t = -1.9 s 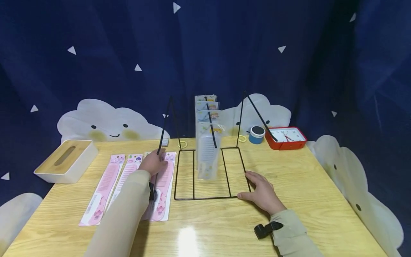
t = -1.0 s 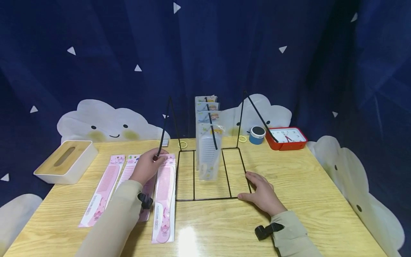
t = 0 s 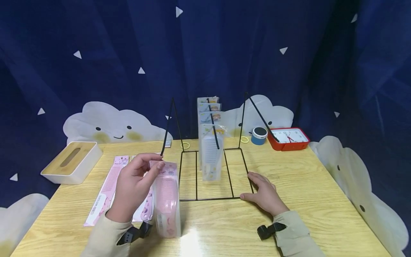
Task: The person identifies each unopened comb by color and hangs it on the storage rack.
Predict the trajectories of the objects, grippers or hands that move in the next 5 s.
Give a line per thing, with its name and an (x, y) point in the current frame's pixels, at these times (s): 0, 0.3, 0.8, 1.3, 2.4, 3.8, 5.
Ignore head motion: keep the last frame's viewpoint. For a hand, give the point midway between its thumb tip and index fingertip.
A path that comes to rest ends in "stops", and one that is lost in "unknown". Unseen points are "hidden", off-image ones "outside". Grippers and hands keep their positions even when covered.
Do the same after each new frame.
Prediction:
packaged pink comb: (166, 199) (167, 196) (169, 191) (172, 176) (180, 144) (176, 130) (176, 130)
packaged pink wide-tooth comb: (148, 198) (148, 198) (148, 198) (148, 198) (148, 198) (148, 198) (157, 193)
left hand: (164, 161) (160, 160) (161, 152) (163, 142) (169, 114) (161, 121) (157, 162)

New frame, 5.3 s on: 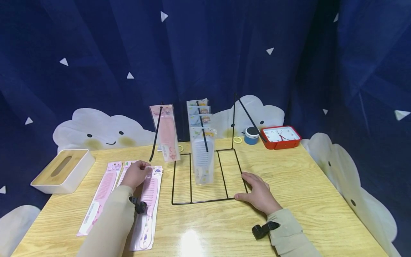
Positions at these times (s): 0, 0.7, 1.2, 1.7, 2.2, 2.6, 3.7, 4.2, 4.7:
packaged pink wide-tooth comb: (148, 204) (147, 207) (150, 205) (156, 201) (159, 197) (160, 195) (166, 160) (167, 151) (168, 144)
left hand: (152, 168) (151, 162) (148, 162) (143, 161) (147, 159) (148, 156) (154, 129) (157, 119) (157, 113)

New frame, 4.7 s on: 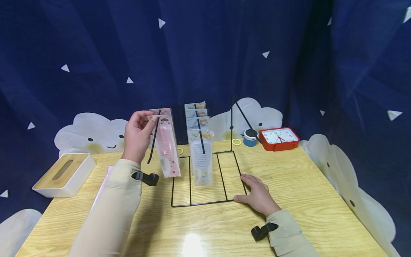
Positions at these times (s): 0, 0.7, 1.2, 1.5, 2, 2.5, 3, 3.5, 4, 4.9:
packaged pink wide-tooth comb: (132, 180) (132, 180) (132, 180) (129, 188) (127, 197) (130, 203) (131, 205) (133, 206) (138, 209) (149, 206)
left hand: (156, 116) (147, 135) (138, 154) (137, 163) (134, 169) (137, 177) (142, 179) (143, 169) (147, 168) (146, 167)

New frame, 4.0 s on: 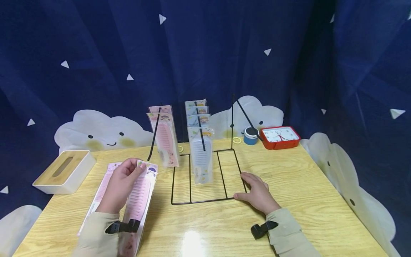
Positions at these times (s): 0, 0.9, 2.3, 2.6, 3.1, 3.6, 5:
packaged pink wide-tooth comb: (137, 206) (148, 204) (162, 171) (165, 162) (165, 153) (164, 147) (164, 147)
packaged pink comb: (99, 195) (99, 195) (99, 195) (99, 195) (99, 195) (99, 195) (114, 203)
left hand: (147, 166) (146, 164) (155, 137) (156, 131) (156, 125) (146, 130) (118, 176)

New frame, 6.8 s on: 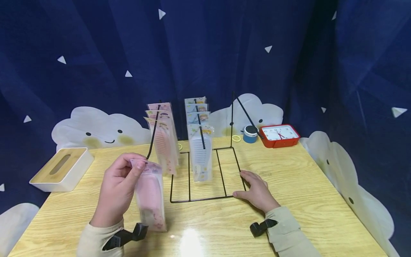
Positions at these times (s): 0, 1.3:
packaged pink comb: (150, 196) (160, 170)
left hand: (147, 161) (152, 138)

